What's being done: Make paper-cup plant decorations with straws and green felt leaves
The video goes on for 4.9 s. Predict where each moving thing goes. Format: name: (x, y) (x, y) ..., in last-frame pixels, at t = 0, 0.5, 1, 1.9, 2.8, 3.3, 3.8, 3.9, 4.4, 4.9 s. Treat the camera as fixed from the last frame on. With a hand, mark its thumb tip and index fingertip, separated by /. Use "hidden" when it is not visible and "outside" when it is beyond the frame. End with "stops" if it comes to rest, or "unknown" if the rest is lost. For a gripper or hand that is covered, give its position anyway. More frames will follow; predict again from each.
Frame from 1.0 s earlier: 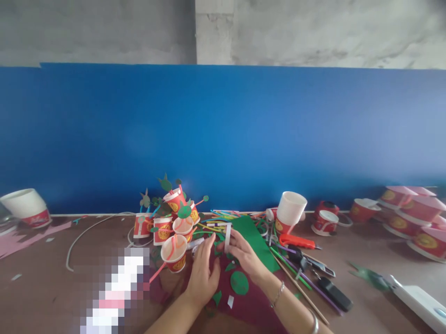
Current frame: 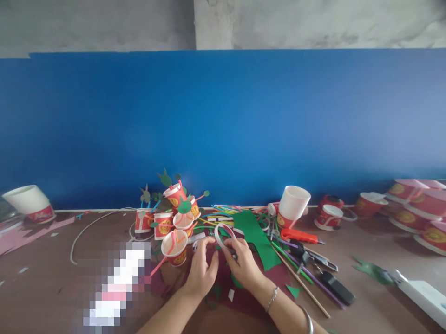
red paper cup with orange straws: (175, 249) (175, 249) (175, 249) (175, 249) (175, 249) (175, 249) (179, 248) (179, 248) (223, 257) (230, 261)
thin white tape roll: (226, 236) (227, 238) (226, 239) (227, 239) (240, 233) (244, 234) (244, 239) stops
small white glue bottle: (197, 238) (197, 238) (197, 238) (197, 238) (197, 238) (197, 238) (196, 240) (196, 239) (237, 233) (240, 244)
left hand: (215, 252)/(216, 241) (216, 250)/(220, 250) (216, 249)/(218, 251) (212, 246)/(214, 247) (217, 252)/(224, 249) (203, 243)/(191, 221) (177, 239)/(171, 230) (174, 239)/(172, 238) (216, 238)/(217, 240) (223, 237)/(225, 239)
right hand: (225, 249)/(223, 249) (225, 249)/(224, 258) (226, 250)/(223, 258) (232, 239)/(230, 254) (227, 247)/(225, 252) (226, 244)/(222, 237) (208, 238)/(199, 233) (209, 239)/(200, 233) (241, 223)/(239, 222) (237, 229)/(237, 235)

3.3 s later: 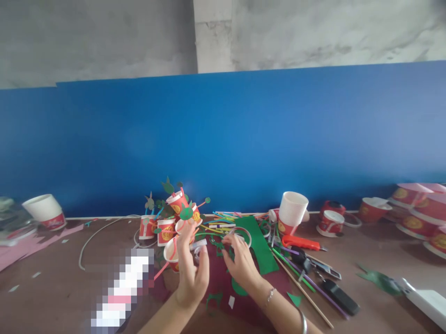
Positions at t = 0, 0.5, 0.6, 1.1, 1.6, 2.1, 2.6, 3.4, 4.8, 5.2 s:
red paper cup with orange straws: (173, 254) (181, 254) (181, 254) (223, 262) (229, 266) (229, 271) (229, 272) (228, 269) (231, 281) (225, 249)
small white glue bottle: (199, 244) (198, 246) (197, 245) (236, 238) (236, 247) (236, 262) stops
left hand: (202, 247)/(191, 226) (179, 245)/(173, 236) (176, 245)/(174, 244) (215, 243)/(216, 245) (223, 243)/(224, 245) (226, 246)/(228, 249) (227, 246)/(228, 250) (226, 244)/(231, 249) (231, 246)/(231, 248) (224, 234)/(226, 237)
right hand: (226, 250)/(222, 243) (209, 245)/(201, 240) (210, 245)/(202, 240) (240, 229)/(239, 228) (236, 234)/(235, 240) (233, 240)/(232, 246) (233, 239)/(233, 246) (231, 239)/(236, 247) (233, 235)/(233, 240) (228, 234)/(228, 244)

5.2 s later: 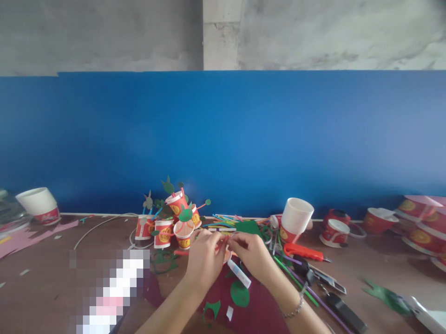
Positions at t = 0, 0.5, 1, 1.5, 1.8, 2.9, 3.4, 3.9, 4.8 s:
red paper cup with orange straws: (226, 256) (230, 260) (231, 262) (227, 273) (228, 258) (219, 249) (218, 250) (220, 254) (212, 256)
small white glue bottle: (239, 273) (239, 273) (239, 273) (239, 273) (239, 273) (235, 267) (231, 246) (233, 249) (237, 254)
left hand: (225, 240)/(227, 243) (223, 245)/(228, 251) (226, 248)/(230, 252) (229, 246)/(230, 249) (225, 244)/(229, 247) (218, 239)/(220, 241) (218, 239)/(221, 242) (220, 240)/(220, 245) (219, 233)/(218, 239)
right hand: (229, 240)/(229, 250) (230, 243)/(231, 253) (233, 247)/(234, 254) (235, 246)/(234, 251) (231, 244)/(230, 252) (238, 268)/(238, 266) (233, 252)/(231, 252) (235, 255)/(234, 257) (248, 288)/(235, 281)

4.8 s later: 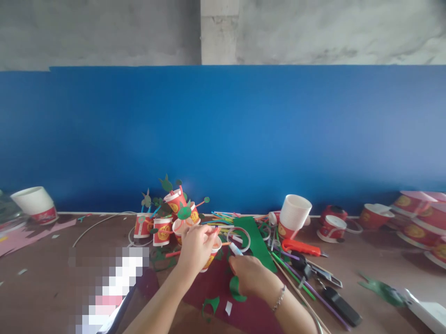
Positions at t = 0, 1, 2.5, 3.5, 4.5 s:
red paper cup with orange straws: (211, 253) (220, 268) (225, 270) (226, 275) (227, 274)
round green felt leaf: (237, 289) (227, 236) stops
small white glue bottle: (236, 250) (252, 317) hidden hidden hidden
left hand: (217, 231)/(217, 236) (222, 246)/(228, 241) (228, 241)/(225, 245) (232, 247)/(230, 242) (231, 247)/(230, 242)
right hand: (247, 284)/(234, 276) (232, 232)/(230, 234) (231, 232)/(232, 240) (233, 237)/(237, 244) (232, 237)/(236, 244)

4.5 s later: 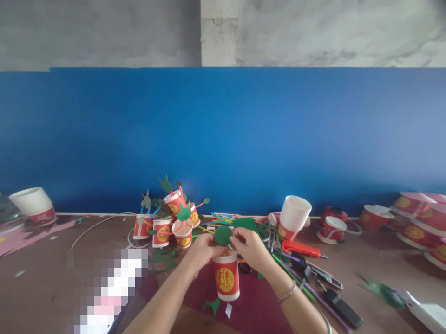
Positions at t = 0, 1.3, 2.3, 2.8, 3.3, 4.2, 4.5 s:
red paper cup with orange straws: (226, 276) (223, 273) (225, 268) (228, 256) (226, 255) (224, 249) (225, 251)
round green felt leaf: (224, 236) (219, 237) (215, 232) (225, 222) (216, 224) stops
left hand: (231, 249)/(230, 243) (224, 239)/(224, 244) (223, 234)/(225, 232) (222, 237)/(220, 221) (222, 232)/(223, 229) (220, 232)/(219, 236) unknown
right hand: (232, 238)/(235, 246) (230, 239)/(231, 247) (217, 260)/(229, 256) (223, 244)/(234, 248) (221, 248)/(226, 236) (236, 232)/(237, 241) (237, 234)/(234, 243)

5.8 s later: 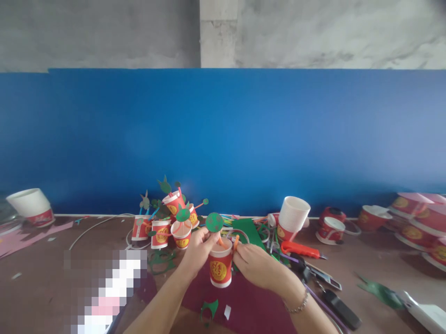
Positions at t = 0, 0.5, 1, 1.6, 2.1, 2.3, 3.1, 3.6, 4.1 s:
red paper cup with orange straws: (221, 263) (225, 257) (219, 263) (220, 261) (222, 262) (220, 261) (218, 254) stops
round green felt leaf: (214, 223) (209, 219) (215, 222) (213, 219) (215, 221) (217, 221) (207, 216) stops
left hand: (221, 232)/(221, 238) (219, 227)/(220, 227) (223, 233)/(220, 236) (218, 230)/(221, 230) (222, 231)/(224, 229) (223, 233)/(224, 230) (214, 224)/(214, 229) stops
right hand: (237, 256)/(233, 258) (233, 235)/(229, 236) (229, 253)/(235, 260) (224, 250)/(233, 250) (225, 255)/(230, 243) (224, 256)/(228, 242) (229, 240)/(229, 242) (231, 241)/(229, 246) (235, 237)/(232, 244)

